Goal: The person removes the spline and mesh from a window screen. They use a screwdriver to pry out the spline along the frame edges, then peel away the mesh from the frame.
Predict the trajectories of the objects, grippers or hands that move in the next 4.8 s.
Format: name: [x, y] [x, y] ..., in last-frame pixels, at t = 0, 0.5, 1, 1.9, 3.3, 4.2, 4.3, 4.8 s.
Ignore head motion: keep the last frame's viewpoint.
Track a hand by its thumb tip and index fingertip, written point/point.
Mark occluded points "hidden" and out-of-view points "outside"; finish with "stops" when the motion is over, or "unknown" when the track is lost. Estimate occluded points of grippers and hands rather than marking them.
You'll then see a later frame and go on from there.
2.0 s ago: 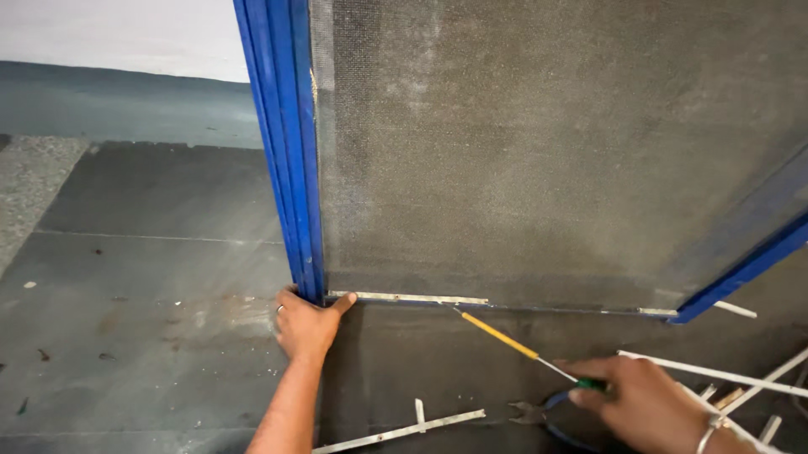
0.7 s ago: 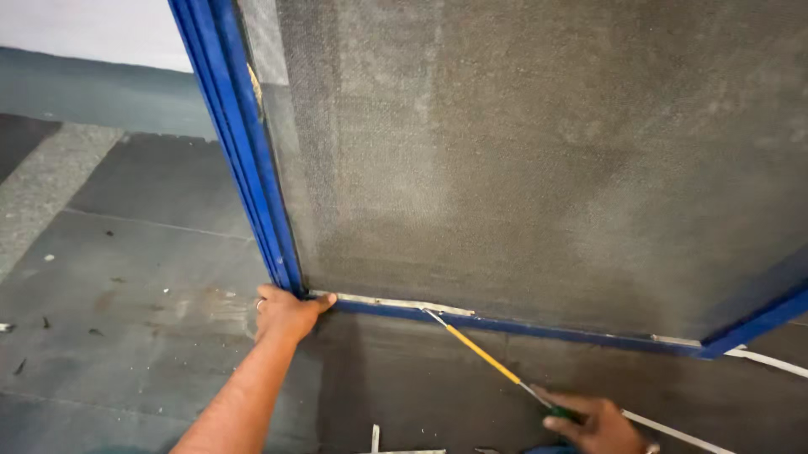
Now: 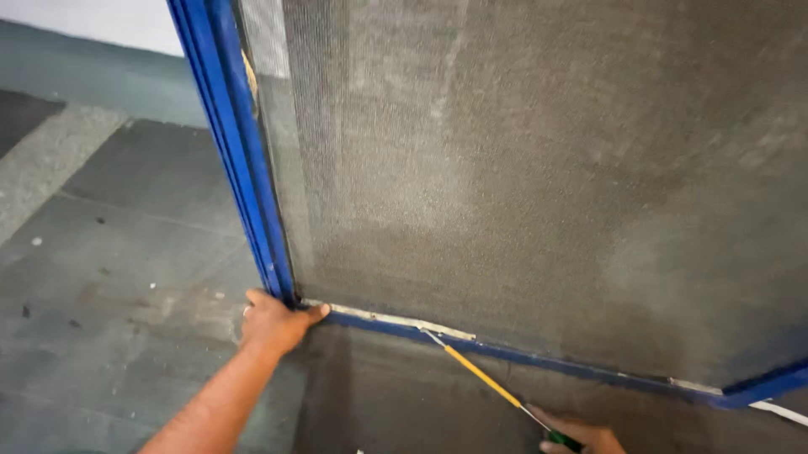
screwdriver with green handle and yellow shaft: [508, 396] [534, 362] [510, 379] [496, 362] [477, 381] [455, 335] [459, 354] [472, 347]
left hand: [327, 310]/[256, 298] [327, 310]/[261, 302] [325, 310]/[255, 299] [323, 315]/[252, 304] [313, 320]/[249, 307] stops
right hand: [554, 434]/[540, 394] [591, 410]/[560, 386] [555, 413]/[530, 384] [557, 398]/[515, 365] [507, 419]/[476, 371] [499, 370]/[493, 366] [500, 391]/[495, 386] [530, 393]/[492, 358]

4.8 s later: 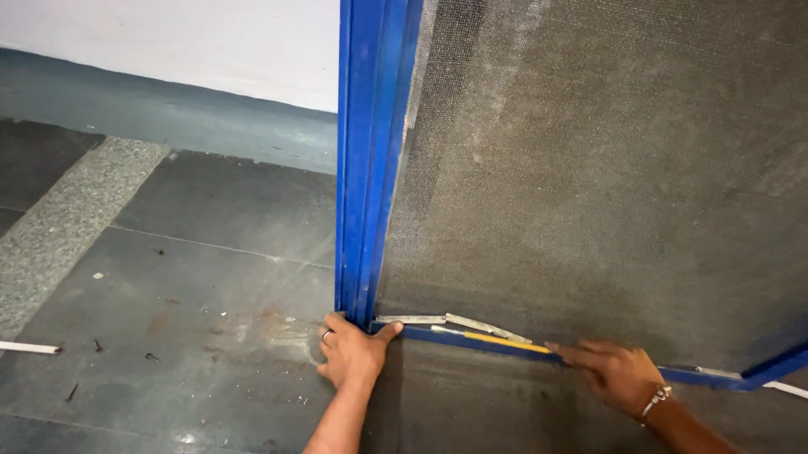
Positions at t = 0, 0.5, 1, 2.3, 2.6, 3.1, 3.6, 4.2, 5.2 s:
screwdriver with green handle and yellow shaft: [524, 346] [482, 336] [410, 310] [543, 435] stops
white spline strip piece: [412, 319] [412, 319] [390, 308] [519, 367] [524, 443] stops
white spline strip piece with a kink: [487, 329] [487, 329] [487, 329] [487, 329] [461, 320] [521, 298] [572, 339] [515, 317] [507, 325]
left hand: [400, 326]/[337, 318] [390, 332]/[338, 317] [383, 335]/[338, 321] [546, 331]/[528, 315] [493, 337]/[481, 340] [569, 329]/[552, 322] [586, 350]/[587, 337] [549, 340]/[541, 325] [536, 352]/[542, 336]
right hand: [586, 379]/[550, 352] [536, 355]/[501, 334] [470, 304]/[475, 304] [577, 393]/[585, 363] [578, 388]/[586, 359] [576, 388]/[585, 360] [592, 384]/[592, 364] [583, 376]/[586, 358] [564, 358]/[577, 342]

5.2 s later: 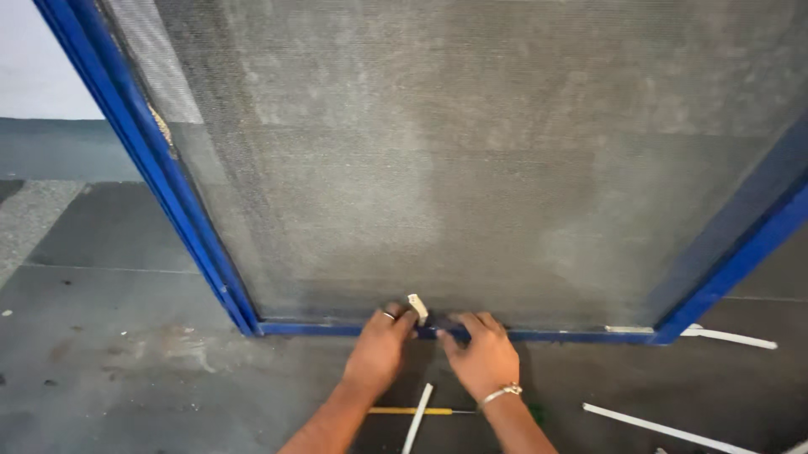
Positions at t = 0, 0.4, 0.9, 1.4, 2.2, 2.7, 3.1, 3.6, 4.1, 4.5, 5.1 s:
white spline strip piece with a kink: [418, 308] [447, 303] [446, 329] [465, 318] [458, 315] [438, 306] [438, 304] [454, 302] [420, 309] [465, 316] [451, 315]
left hand: [409, 330]/[417, 313] [409, 330]/[408, 314] [409, 327]/[408, 312] [410, 333]/[409, 313] [409, 336]/[409, 313] [406, 330]/[406, 309] [413, 345]/[408, 306] [401, 354]/[392, 297] [402, 359]/[390, 298] stops
right hand: [437, 333]/[450, 315] [447, 299]/[461, 306] [445, 329]/[455, 326] [457, 311]/[457, 321] [449, 312]/[453, 316] [422, 324]/[430, 317] [420, 315]/[432, 317] [427, 306]/[438, 313] [416, 318]/[421, 314] [427, 322]/[432, 322] [426, 298]/[435, 312]

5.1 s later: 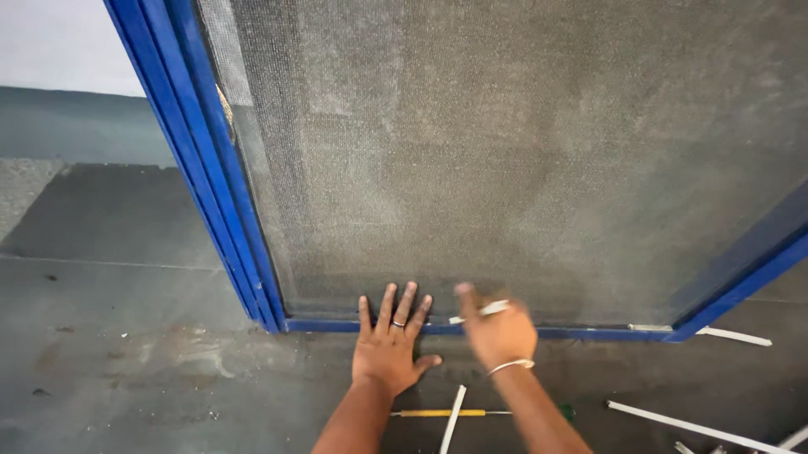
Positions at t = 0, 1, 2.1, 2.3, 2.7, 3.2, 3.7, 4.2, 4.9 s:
screwdriver with green handle and yellow shaft: [477, 412] [477, 412] [477, 412] [477, 412] [477, 412] [477, 412] [477, 412] [477, 412] [526, 398]
blue-framed window screen with mesh: [492, 151] [492, 151] [492, 151] [492, 151] [492, 151] [492, 151] [492, 151] [502, 163] [684, 215]
white spline strip piece with a kink: [481, 311] [492, 326] [481, 349] [547, 370] outside stops
left hand: [438, 361]/[426, 296] [434, 360]/[424, 299] [436, 364]/[424, 301] [438, 366]/[426, 299] [411, 365]/[390, 307] [288, 296]/[260, 299] [268, 310]/[242, 326] [262, 310]/[219, 319] [484, 427]/[464, 385]
right hand: [463, 295]/[469, 309] [489, 301]/[479, 314] [554, 330]/[540, 337] [640, 347]/[627, 365] outside [645, 359]/[663, 359] [640, 344]/[690, 343] [639, 337]/[677, 325] [600, 413]/[593, 390]

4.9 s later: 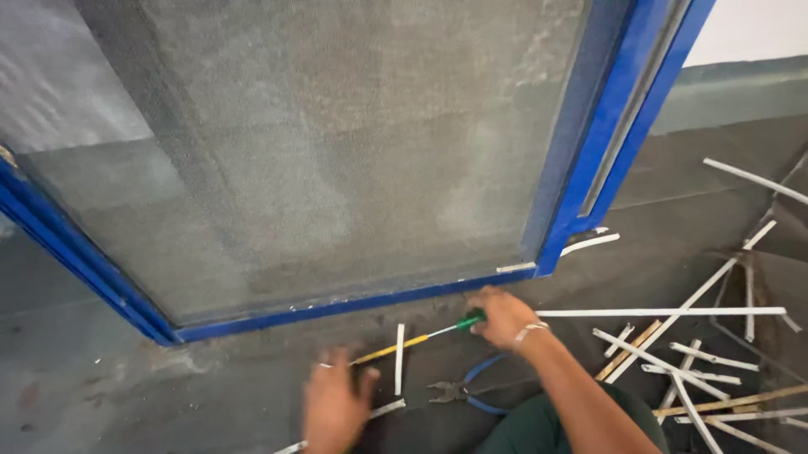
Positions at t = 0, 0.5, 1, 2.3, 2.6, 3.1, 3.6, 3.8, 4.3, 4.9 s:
screwdriver with green handle and yellow shaft: [420, 338] [456, 272] [405, 280] [544, 187] [563, 187] [568, 186] [563, 189] [561, 186] [560, 181] [576, 185]
blue-handled pliers: [466, 391] [466, 391] [454, 390] [567, 282] stops
left hand: [374, 370]/[354, 339] [476, 292]/[464, 277] [406, 239]/[403, 259] [591, 184]/[562, 202] [606, 190]/[579, 206] [607, 191]/[578, 205] [599, 195]/[574, 207] [598, 192]/[573, 205] [595, 187]/[569, 200] [610, 187]/[587, 202]
right hand: [474, 332]/[468, 315] [501, 299]/[495, 269] [488, 409]/[463, 362] [581, 282]/[568, 291] [579, 280]/[566, 292] [580, 278]/[565, 291] [579, 279]/[566, 289] [579, 278]/[565, 291] [578, 280]/[564, 293] [579, 276]/[567, 287]

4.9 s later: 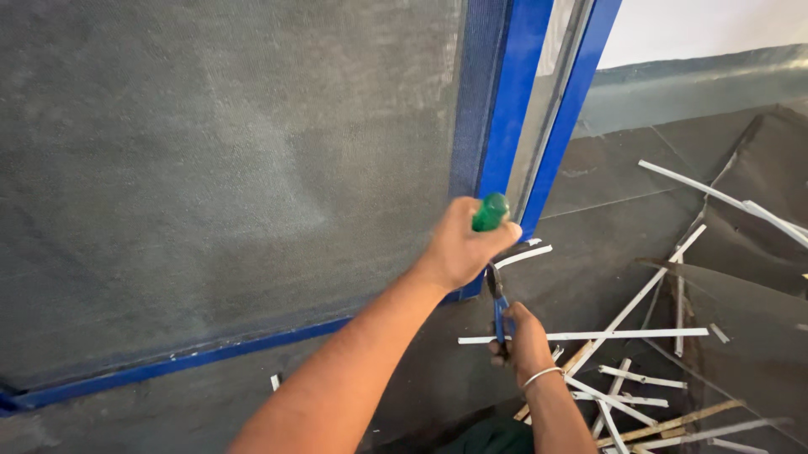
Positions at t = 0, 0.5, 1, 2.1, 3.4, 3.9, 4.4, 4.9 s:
screwdriver with green handle and yellow shaft: [487, 218] [480, 239] [465, 247] [476, 239] [434, 277] [464, 346] [503, 377] [508, 366]
blue-handled pliers: [497, 308] [787, 205] outside outside [526, 421] hidden hidden hidden
left hand: [518, 226]/[494, 242] [516, 240]/[527, 243] [488, 256]/[511, 254] [499, 244]/[518, 243] [399, 310]/[390, 295] [387, 304]/[387, 294] [384, 306]/[387, 288] [395, 328]/[388, 293]
right hand: [508, 308]/[497, 319] [667, 218]/[685, 218] outside [623, 174]/[634, 162] [429, 206]/[431, 211] [502, 399]/[490, 383] [545, 421]/[551, 394] [545, 420]/[557, 389]

